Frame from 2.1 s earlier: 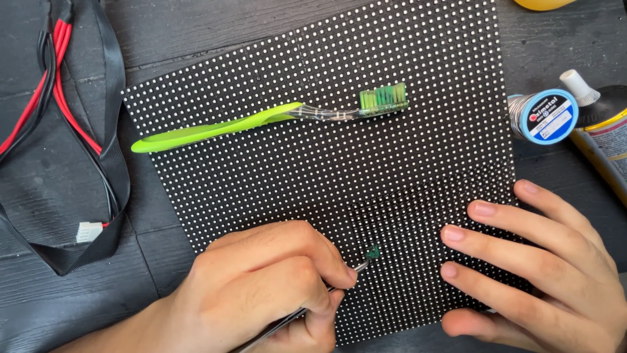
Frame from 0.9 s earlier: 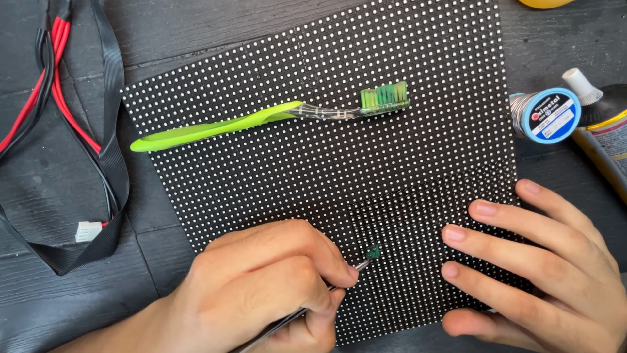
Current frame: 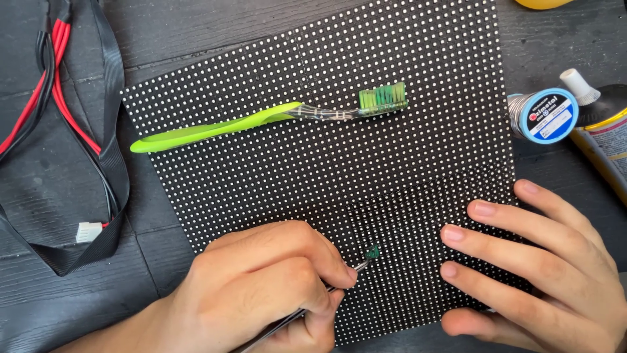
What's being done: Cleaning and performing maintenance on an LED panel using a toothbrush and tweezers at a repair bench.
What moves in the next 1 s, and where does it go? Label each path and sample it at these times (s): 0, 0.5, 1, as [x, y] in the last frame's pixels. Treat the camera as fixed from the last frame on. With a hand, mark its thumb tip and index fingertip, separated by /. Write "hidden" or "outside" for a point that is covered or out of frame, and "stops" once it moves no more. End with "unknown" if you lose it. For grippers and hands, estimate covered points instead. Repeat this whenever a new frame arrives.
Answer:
metal tweezers: [301, 312] [303, 313] [307, 329]
left hand: [343, 289]/[311, 313] [347, 298]/[315, 315] [360, 319]/[330, 333]
right hand: [446, 329]/[446, 269] [444, 328]/[449, 271] [460, 341]/[461, 281]

